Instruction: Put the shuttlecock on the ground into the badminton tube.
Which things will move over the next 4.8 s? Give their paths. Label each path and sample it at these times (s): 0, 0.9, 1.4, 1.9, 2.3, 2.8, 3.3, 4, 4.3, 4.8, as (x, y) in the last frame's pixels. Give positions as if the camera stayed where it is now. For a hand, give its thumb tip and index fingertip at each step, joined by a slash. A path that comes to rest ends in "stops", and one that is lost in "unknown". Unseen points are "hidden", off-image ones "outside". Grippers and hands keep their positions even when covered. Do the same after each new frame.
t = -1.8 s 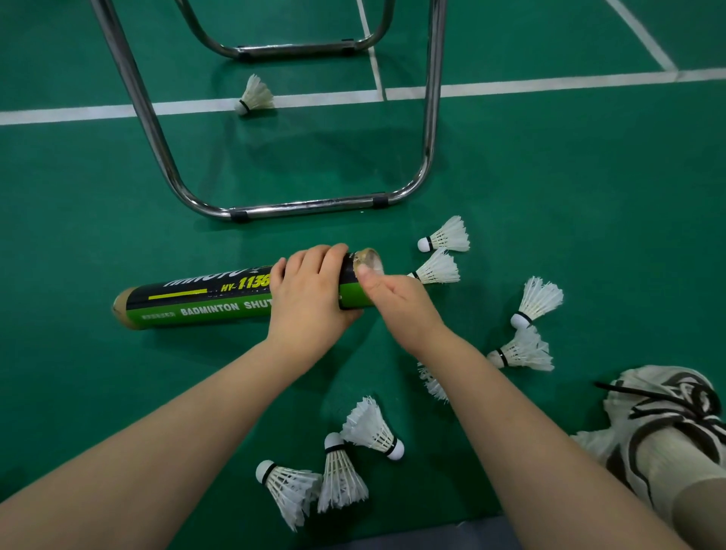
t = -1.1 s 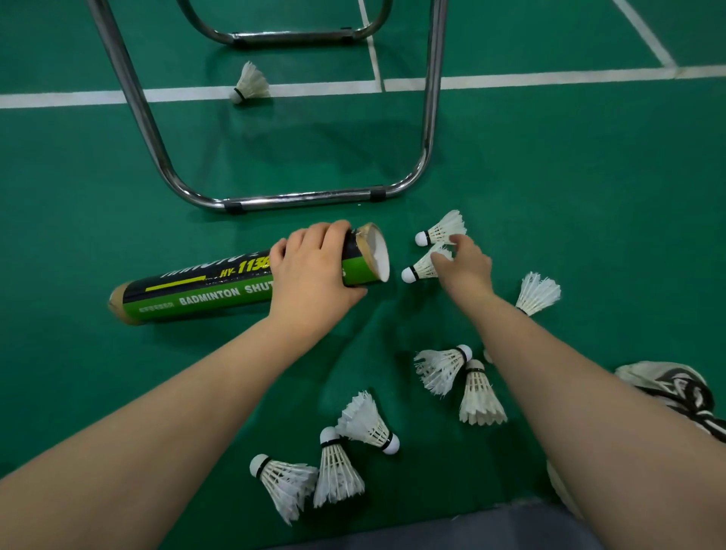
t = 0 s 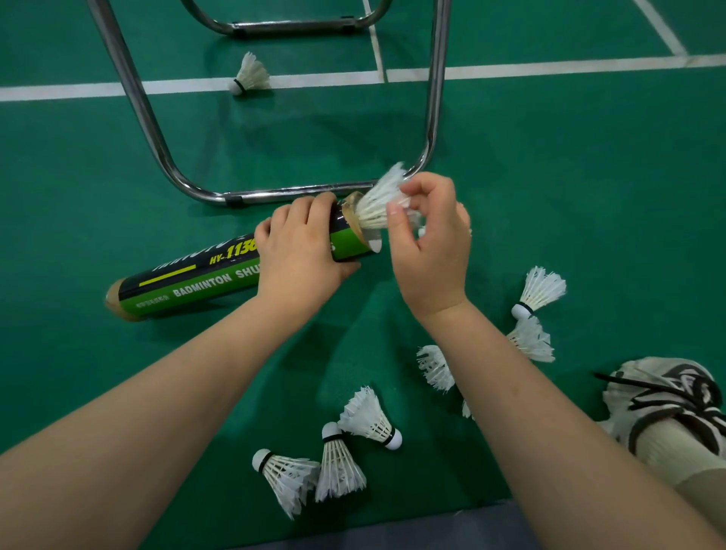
green and black badminton tube: (244, 263) (265, 235) (286, 240) (265, 273) (289, 287) (324, 300) (359, 289) (324, 283) (300, 297) (300, 306)
white shuttlecock: (447, 223) (447, 223) (444, 227) (512, 231) (609, 265) hidden hidden hidden hidden hidden
white shuttlecock: (539, 291) (539, 291) (539, 291) (539, 291) (539, 291) (539, 291) (536, 285) (470, 208) hidden hidden
left hand: (358, 261)/(330, 194) (379, 229)/(350, 171) (396, 242)/(373, 179) (385, 264)/(356, 200) (414, 277)/(382, 209) (452, 304)/(432, 237) (486, 296)/(464, 235) (448, 266)/(415, 204) (432, 282)/(402, 221) (431, 303)/(406, 238)
right hand: (394, 202)/(398, 189) (417, 179)/(407, 198) (450, 221)/(447, 225) (464, 207)/(441, 214) (415, 225)/(416, 253) (438, 249)/(428, 268) (511, 286)/(555, 261) (457, 221)/(455, 228) (394, 246)/(386, 252) (509, 257)/(509, 259)

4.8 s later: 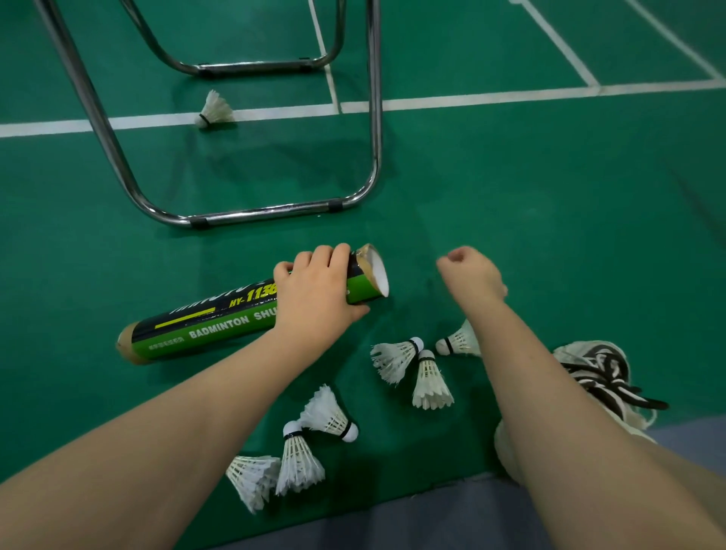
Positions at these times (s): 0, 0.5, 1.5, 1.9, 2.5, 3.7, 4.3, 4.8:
green and black badminton tube: (254, 308) (263, 316) (199, 320) (172, 340) (181, 343) (217, 358) (214, 353) (215, 346)
white shuttlecock: (458, 341) (450, 309) hidden hidden hidden hidden hidden hidden
white shuttlecock: (396, 358) (396, 358) (396, 358) (396, 358) (370, 268) hidden hidden hidden
white shuttlecock: (430, 383) (430, 383) (430, 383) (430, 383) (430, 383) (430, 383) (384, 306) (358, 294)
left hand: (372, 300)/(347, 244) (382, 313)/(360, 256) (317, 310)/(292, 254) (295, 328)/(270, 273) (306, 330)/(283, 277) (349, 347)/(330, 295) (346, 340)/(326, 289) (343, 328)/(319, 275)
right hand: (441, 258)/(444, 261) (465, 296)/(463, 312) (270, 279)/(269, 292) (370, 350)/(371, 323) (382, 272)/(365, 262) (394, 373)/(428, 338) (368, 294)/(365, 302) (378, 231)/(371, 252)

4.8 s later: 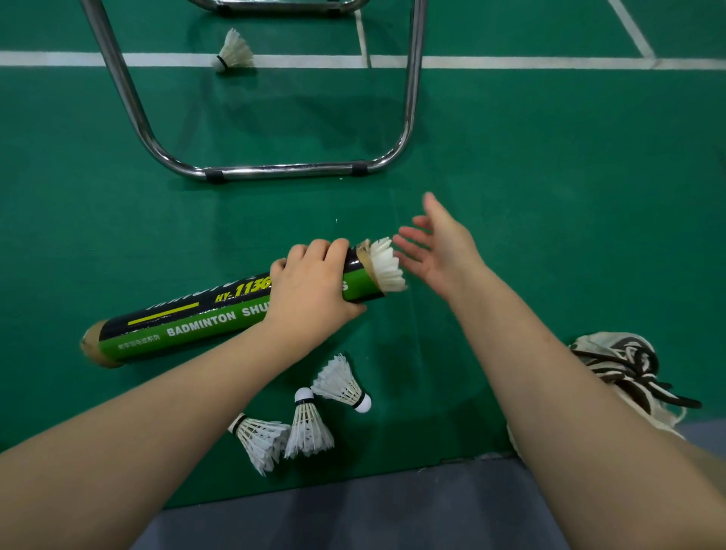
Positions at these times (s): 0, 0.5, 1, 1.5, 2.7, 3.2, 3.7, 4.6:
green and black badminton tube: (235, 307) (203, 312) (141, 340) (116, 389) (82, 398) (91, 404) (91, 408) (97, 411)
white shuttlecock: (341, 383) (341, 383) (341, 383) (338, 349) (241, 345) hidden hidden hidden
white shuttlecock: (307, 425) (307, 425) (307, 425) (307, 425) (307, 425) (307, 420) (288, 357) hidden
left hand: (369, 299)/(346, 241) (337, 294)/(314, 238) (280, 321)/(261, 265) (273, 375)/(257, 316) (245, 363)/(222, 303) (258, 377)/(239, 319) (259, 384)/(242, 324) (259, 387)/(237, 329)
right hand: (414, 199)/(403, 221) (299, 265)/(311, 289) (308, 296)/(317, 298) (332, 339)/(346, 324) (243, 335)/(243, 330) (284, 436)/(335, 396) (280, 354)/(282, 326) (165, 377)/(206, 355)

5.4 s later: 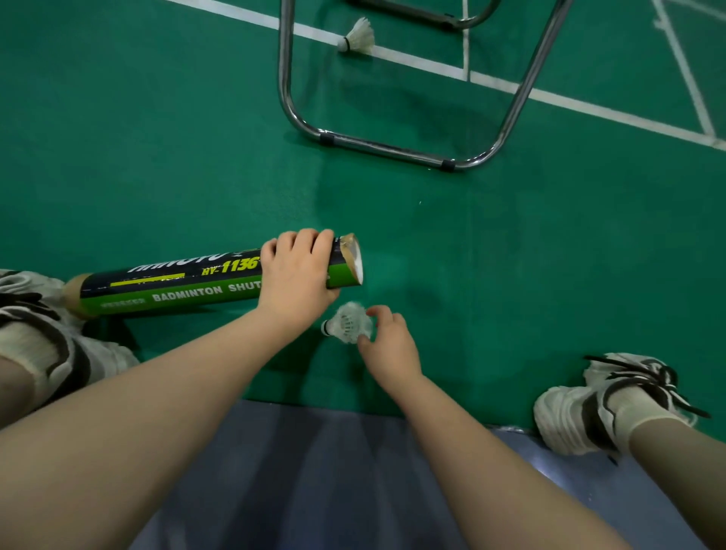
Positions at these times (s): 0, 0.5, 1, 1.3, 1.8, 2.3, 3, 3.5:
green and black badminton tube: (216, 280) (216, 277) (235, 273) (235, 268) (258, 211) (247, 112) (260, 15) (277, 13)
white shuttlecock: (347, 323) (354, 330) (380, 256) (384, 244) hidden hidden hidden hidden
left hand: (335, 286)/(325, 239) (335, 286)/(324, 238) (351, 287)/(343, 236) (355, 275)/(345, 220) (402, 251)/(405, 169) (430, 193)/(429, 58) (269, 49)/outside (286, 30)/outside
right hand: (362, 334)/(369, 309) (375, 326)/(372, 326) (383, 253)/(378, 262) (395, 234)/(388, 238) (375, 235)/(361, 220) (434, 45)/(399, 96) outside outside

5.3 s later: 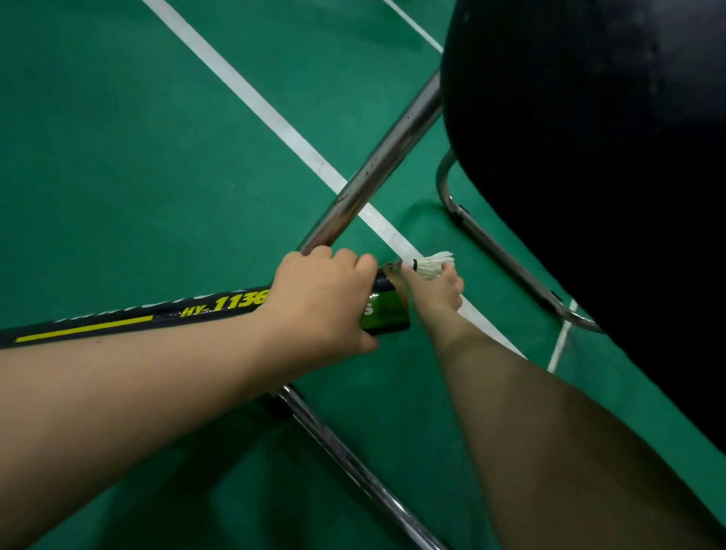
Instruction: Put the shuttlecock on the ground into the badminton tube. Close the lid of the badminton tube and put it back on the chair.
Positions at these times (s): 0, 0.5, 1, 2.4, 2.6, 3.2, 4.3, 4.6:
green and black badminton tube: (210, 308) (217, 309) (229, 310) (227, 309) (225, 309) (353, 357) hidden hidden
white shuttlecock: (429, 265) (423, 268) (416, 270) (392, 305) (390, 295) (395, 356) hidden hidden
left hand: (381, 329)/(363, 276) (387, 331)/(363, 279) (377, 341)/(356, 287) (358, 351)/(338, 297) (357, 349)/(335, 297) (361, 402)/(334, 327) unknown

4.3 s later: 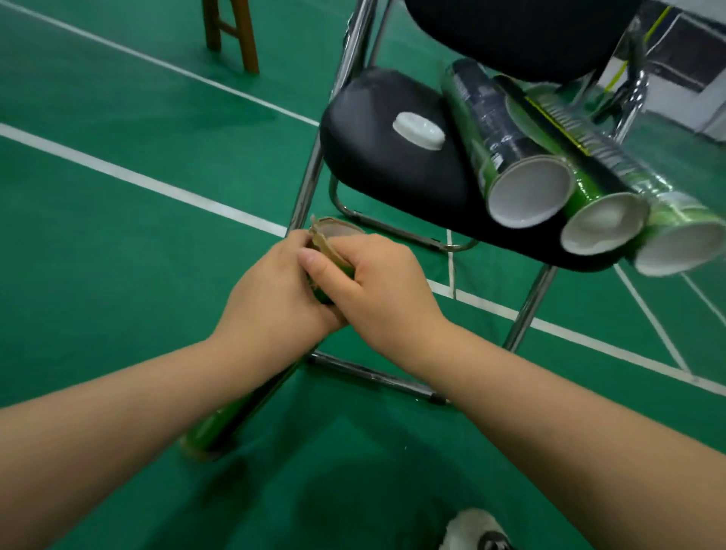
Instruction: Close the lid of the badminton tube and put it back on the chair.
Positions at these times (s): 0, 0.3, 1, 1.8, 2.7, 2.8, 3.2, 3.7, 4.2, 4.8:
green and black badminton tube: (240, 406) (316, 417) (342, 392) (345, 293) (375, 389) (381, 374) (374, 373) (376, 373) (369, 372) (407, 446)
white plastic tube lid: (419, 130) (419, 130) (419, 130) hidden (423, 256) (420, 257) (407, 276) (407, 285) (387, 272) (412, 376)
left hand: (352, 298)/(346, 246) (357, 325)/(341, 272) (402, 314)/(354, 245) (401, 213)/(351, 166) (443, 318)/(412, 259) (435, 274)/(406, 233) (384, 230)/(414, 239) (374, 258)/(403, 247) (385, 267)/(393, 236) (491, 439)/(432, 323)
right hand: (300, 248)/(332, 286) (303, 296)/(329, 300) (355, 198)/(367, 185) (380, 106)/(402, 114) (426, 211)/(448, 231) (420, 222)/(448, 241) (416, 253)/(431, 284) (420, 289)/(429, 236) (391, 286)/(387, 240) (361, 470)/(355, 331)

